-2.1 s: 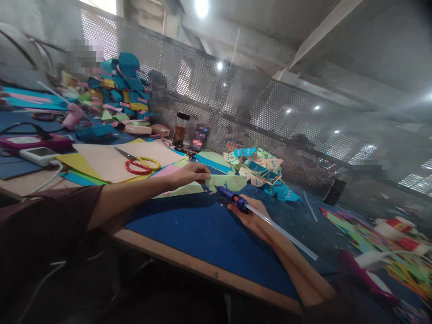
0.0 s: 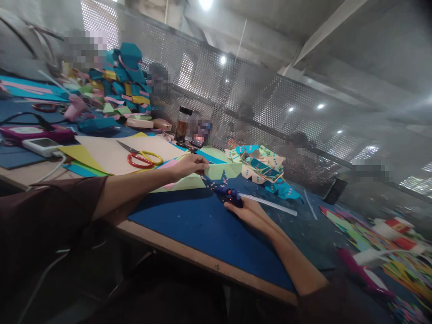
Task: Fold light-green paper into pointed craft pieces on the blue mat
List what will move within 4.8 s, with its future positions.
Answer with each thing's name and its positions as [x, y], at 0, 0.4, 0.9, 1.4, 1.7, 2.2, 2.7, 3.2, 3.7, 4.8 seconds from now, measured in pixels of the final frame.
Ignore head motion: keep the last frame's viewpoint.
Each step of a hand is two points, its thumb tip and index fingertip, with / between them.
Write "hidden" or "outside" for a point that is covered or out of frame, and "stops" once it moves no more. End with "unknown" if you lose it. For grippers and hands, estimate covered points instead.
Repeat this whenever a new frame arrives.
right hand: [226, 203]/[227, 204] [226, 202]/[227, 204] [228, 202]/[227, 202] [230, 200]/[238, 205] stops

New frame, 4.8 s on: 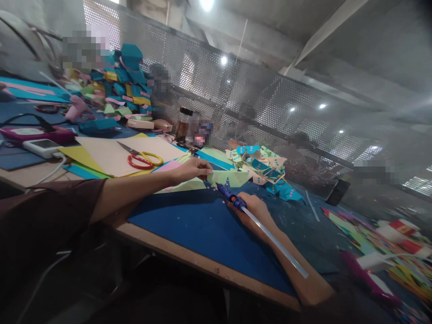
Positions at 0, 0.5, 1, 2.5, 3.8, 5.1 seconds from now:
blue hot glue gun: [232, 198] [234, 196] [233, 196] [234, 197] [272, 179] [284, 192]
right hand: [232, 205]/[237, 206] [232, 203]/[238, 204] [231, 203]/[238, 205] [232, 203]/[238, 205] [258, 184]/[262, 190] [270, 197]/[275, 198]

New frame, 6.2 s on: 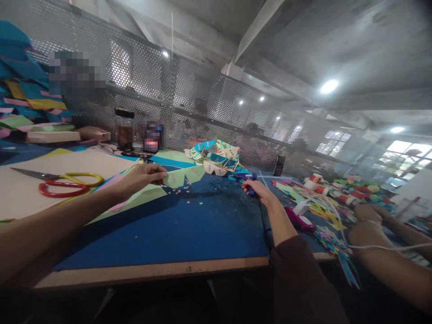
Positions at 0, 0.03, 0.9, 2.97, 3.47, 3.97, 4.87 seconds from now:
blue hot glue gun: [248, 181] [248, 180] [229, 171] [248, 180] [248, 183] [248, 188] hidden
right hand: [242, 181]/[243, 186] [242, 181]/[242, 186] [238, 176]/[235, 169] [244, 179]/[244, 185] [241, 184]/[246, 190] [239, 188]/[245, 194] unknown

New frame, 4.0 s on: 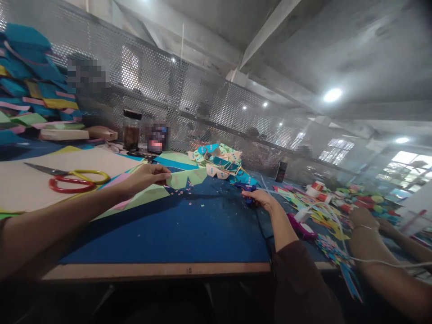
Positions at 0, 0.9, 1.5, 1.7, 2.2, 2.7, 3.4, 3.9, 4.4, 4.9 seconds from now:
light-green pointed paper strip: [171, 182] [172, 183] [174, 185] [176, 188] [175, 190] [174, 189] [171, 186] [170, 180] [188, 171] [190, 171]
left hand: [173, 176]/[171, 179] [173, 176]/[171, 179] [175, 179]/[173, 181] [175, 180]/[174, 182] [174, 181]/[174, 180] [173, 180]/[175, 180] [170, 178]/[172, 177] [166, 171]/[171, 167] [178, 178]/[184, 168] [185, 189]/[193, 183]

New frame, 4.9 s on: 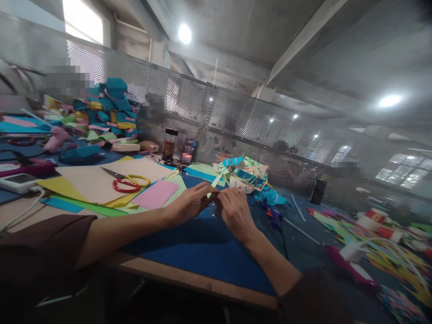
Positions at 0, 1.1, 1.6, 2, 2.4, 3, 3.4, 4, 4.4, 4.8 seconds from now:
left hand: [211, 199]/[219, 194] [211, 199]/[213, 200] stops

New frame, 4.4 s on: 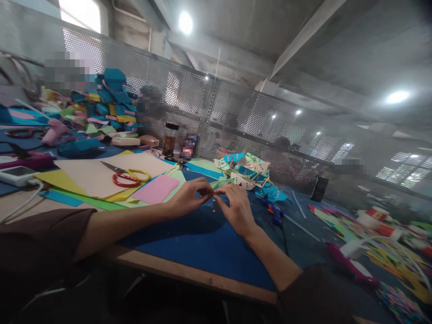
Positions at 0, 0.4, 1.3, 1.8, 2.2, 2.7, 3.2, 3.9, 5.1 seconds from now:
light-green pointed paper strip: [217, 184] [217, 182] [216, 183] [216, 184] [216, 184] [216, 184] [218, 184] [212, 193] [209, 212]
left hand: [213, 195]/[214, 197] [212, 195]/[212, 197] [211, 195]/[213, 197] [212, 196]/[213, 199] [211, 195]/[212, 198] [209, 194]/[212, 198] [211, 195]/[212, 197] [215, 191]/[215, 193] [229, 180]/[230, 182]
right hand: [215, 196]/[216, 194] [215, 197]/[215, 195] [217, 196]/[215, 198] [217, 197]/[214, 199] [217, 196]/[217, 199] [216, 195]/[218, 200] [231, 190]/[231, 187] [234, 187]/[232, 185] [236, 180]/[234, 181]

